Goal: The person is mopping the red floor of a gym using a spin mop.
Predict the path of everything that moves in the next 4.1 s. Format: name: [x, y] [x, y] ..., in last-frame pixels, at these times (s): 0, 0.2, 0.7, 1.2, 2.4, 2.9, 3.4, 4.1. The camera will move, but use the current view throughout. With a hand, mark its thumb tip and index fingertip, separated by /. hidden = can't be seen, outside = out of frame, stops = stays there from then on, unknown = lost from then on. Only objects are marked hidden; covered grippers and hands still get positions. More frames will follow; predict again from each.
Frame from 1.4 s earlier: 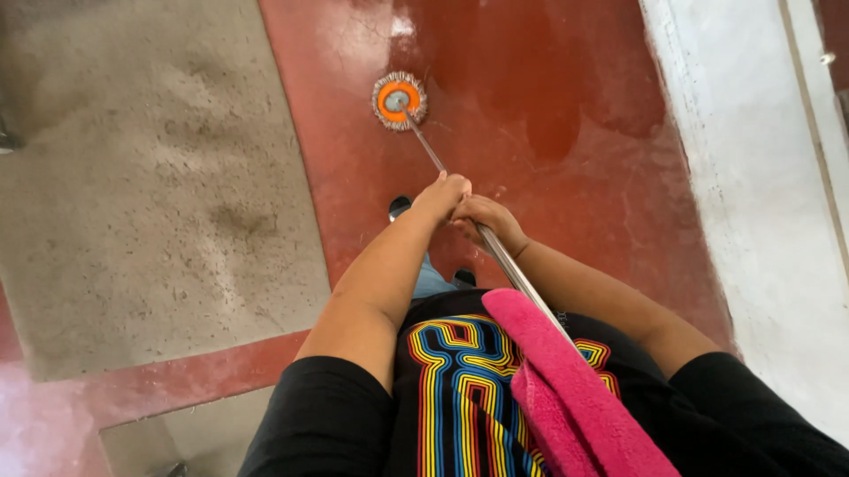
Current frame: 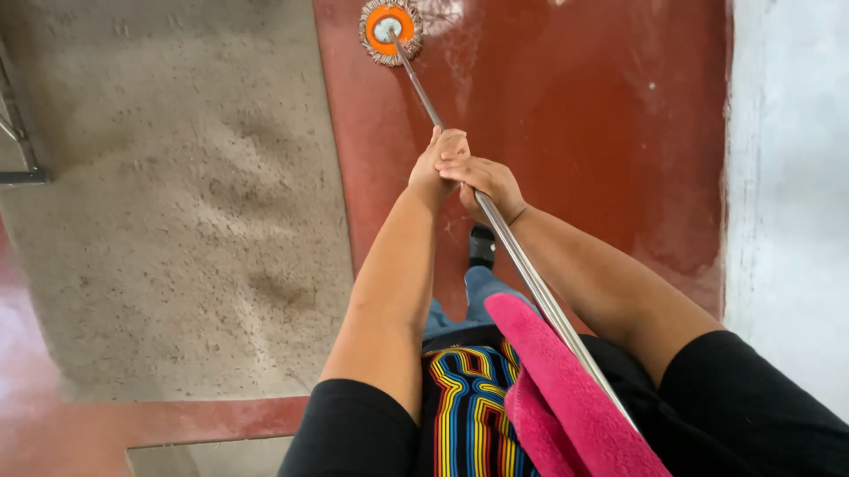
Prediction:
spin mop with orange head and metal handle: [389, 30] outside outside [312, 16] [327, 153] [321, 179] [362, 311] [332, 241]
left hand: [460, 169]/[453, 156] [438, 137]/[439, 131] [377, 62]/[380, 59] [399, 161]/[398, 157] [404, 253]/[404, 242] [389, 274]/[388, 276] [407, 368]/[404, 372] [399, 312]/[396, 317]
right hand: [460, 181]/[439, 173] [432, 130]/[412, 123] [338, 38]/[325, 39] [376, 175]/[363, 173] [365, 315]/[341, 305] [361, 334]/[345, 327] [387, 467]/[373, 464] [367, 400]/[350, 391]

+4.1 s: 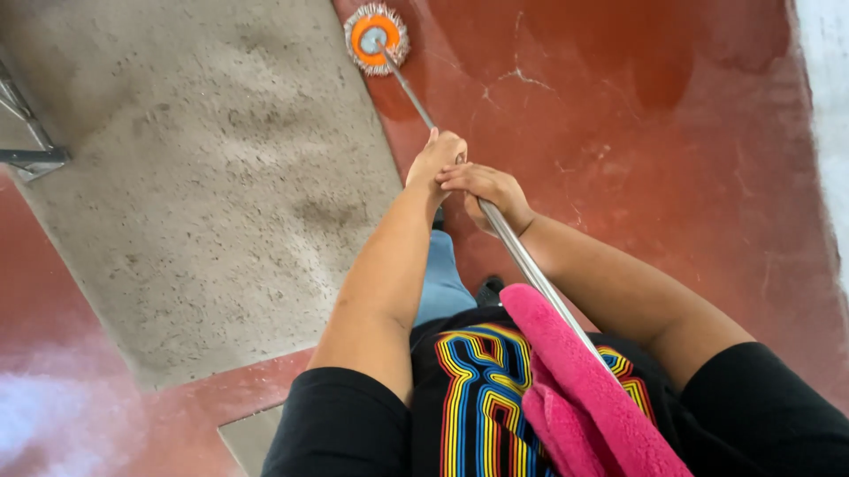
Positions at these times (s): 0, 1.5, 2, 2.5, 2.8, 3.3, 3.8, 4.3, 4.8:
spin mop with orange head and metal handle: [375, 40] [500, 163] outside outside outside [530, 151] [541, 104] outside outside
left hand: [459, 158]/[458, 164] [528, 254]/[548, 242] [483, 109]/[482, 112] [455, 43]/[455, 41] [464, 92]/[466, 87] [573, 258]/[568, 244] [558, 208]/[553, 207] [551, 61]/[544, 71] [557, 52]/[553, 65]
right hand: [466, 189]/[443, 186] [561, 309]/[544, 304] [494, 132]/[476, 126] [463, 31]/[445, 33] [487, 95]/[469, 95] [604, 311]/[591, 313] [607, 266]/[595, 269] [586, 64]/[575, 59] [578, 78]/[568, 72]

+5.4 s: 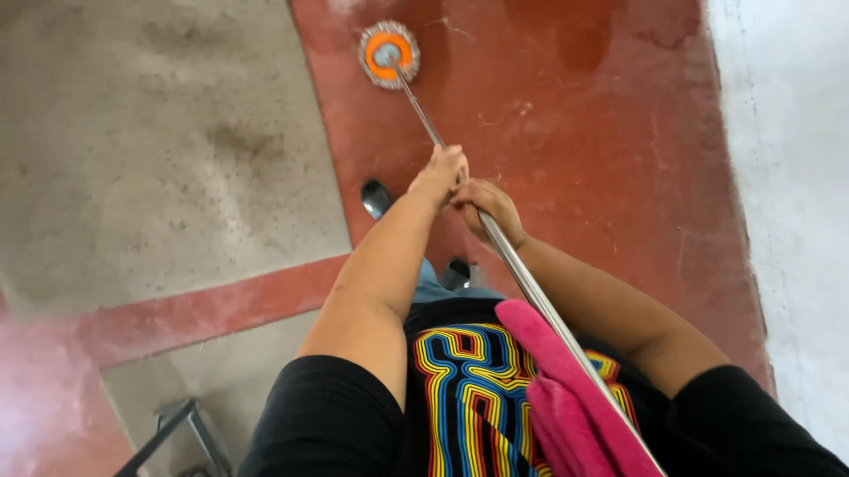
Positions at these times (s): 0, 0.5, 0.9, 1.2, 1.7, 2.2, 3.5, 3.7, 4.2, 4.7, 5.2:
spin mop with orange head and metal handle: [387, 56] [341, 91] [259, 17] [237, 15] [311, 66] [526, 160] outside [650, 5] [648, 104] [595, 196] [576, 92]
left hand: [460, 170]/[462, 170] [424, 201]/[422, 201] [352, 143]/[348, 143] [319, 114]/[339, 112] [411, 201]/[402, 191] [520, 287]/[513, 275] [608, 143]/[603, 142] [631, 153]/[622, 156] [650, 217]/[644, 210] [633, 258]/[627, 255] [627, 181]/[614, 185]
right hand: [464, 200]/[453, 202] [417, 229]/[403, 233] [319, 157]/[309, 160] [301, 147]/[290, 153] [364, 217]/[350, 225] [520, 322]/[506, 319] [688, 138]/[672, 137] [733, 139]/[736, 143] [735, 249]/[724, 254] [704, 322]/[695, 330] [697, 208]/[692, 217]

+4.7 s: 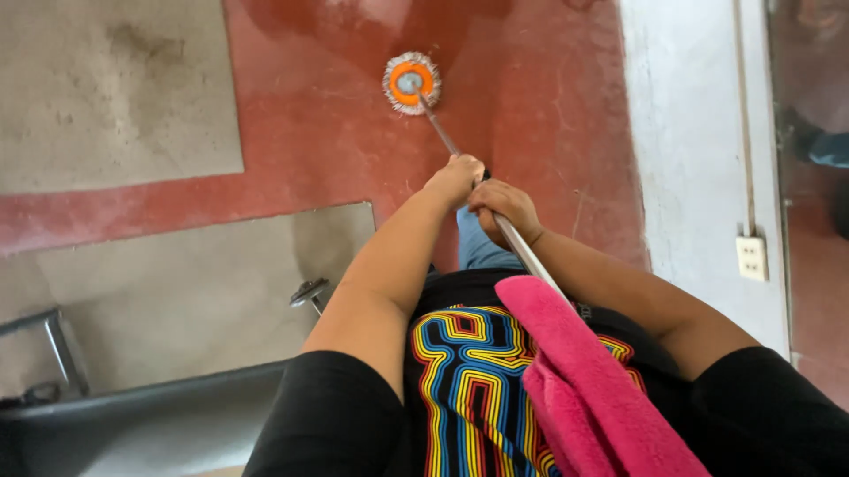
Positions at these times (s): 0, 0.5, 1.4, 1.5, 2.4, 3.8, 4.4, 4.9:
spin mop with orange head and metal handle: [411, 83] outside outside outside [459, 3] outside [554, 102] [577, 83]
left hand: [481, 183]/[478, 182] [476, 100]/[468, 106] outside outside [502, 155]/[500, 146] [525, 81]/[517, 71] [558, 228]/[556, 226] [560, 218]/[569, 208]
right hand: [481, 203]/[472, 210] [482, 85]/[476, 92] outside outside [513, 150]/[502, 153] [535, 54]/[524, 54] [587, 253]/[574, 254] [607, 229]/[596, 230]

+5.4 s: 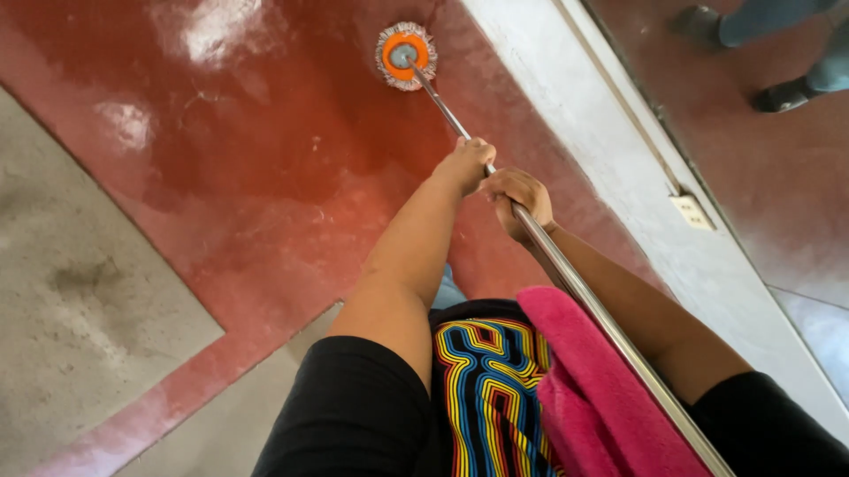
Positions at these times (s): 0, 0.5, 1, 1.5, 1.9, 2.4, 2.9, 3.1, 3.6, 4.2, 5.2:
spin mop with orange head and metal handle: [405, 56] outside outside [446, 3] [506, 111] [513, 68] [512, 55] [541, 115] [541, 226] [482, 139] [343, 13]
left hand: [482, 178]/[484, 165] [475, 81]/[473, 77] [483, 3]/[483, 2] [526, 118]/[531, 111] [577, 201]/[579, 192] [594, 158]/[592, 145] [580, 142]/[582, 133] [593, 201]/[595, 190] [588, 265]/[590, 259] [559, 202]/[554, 199] [439, 83]/[442, 78]
right hand: [503, 192]/[490, 200] [487, 65]/[481, 75] outside [568, 121]/[558, 129] [630, 230]/[617, 239] [655, 169]/[639, 174] [648, 164]/[636, 172] [661, 234]/[651, 240] [660, 335]/[655, 344] [605, 236]/[596, 243] [460, 105]/[452, 112]

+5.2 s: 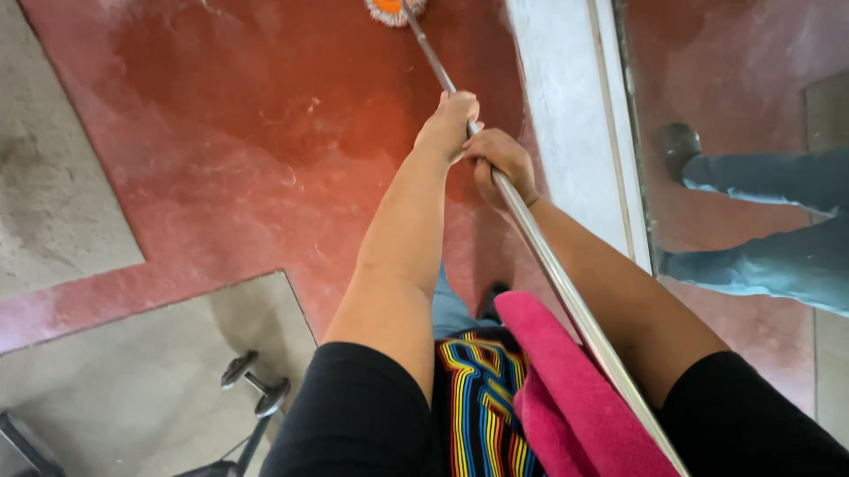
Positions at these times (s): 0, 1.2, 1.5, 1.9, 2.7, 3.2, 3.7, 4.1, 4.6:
spin mop with orange head and metal handle: [395, 5] [443, 307] [403, 369] [386, 349] [344, 272] [356, 294] [293, 177] [278, 191] [308, 336]
left hand: [466, 113]/[470, 109] [499, 345]/[498, 338] [470, 381]/[471, 377] [467, 374]/[466, 366] [450, 316]/[442, 317] [435, 340]/[439, 336] [397, 250]/[392, 248] [378, 249]/[388, 249] [411, 354]/[410, 353]
right hand: [479, 155]/[468, 157] [527, 448]/[521, 451] outside [478, 471]/[472, 476] [443, 412]/[434, 416] [434, 436]/[427, 441] [389, 314]/[383, 324] [385, 314]/[380, 322] [400, 461]/[395, 466]

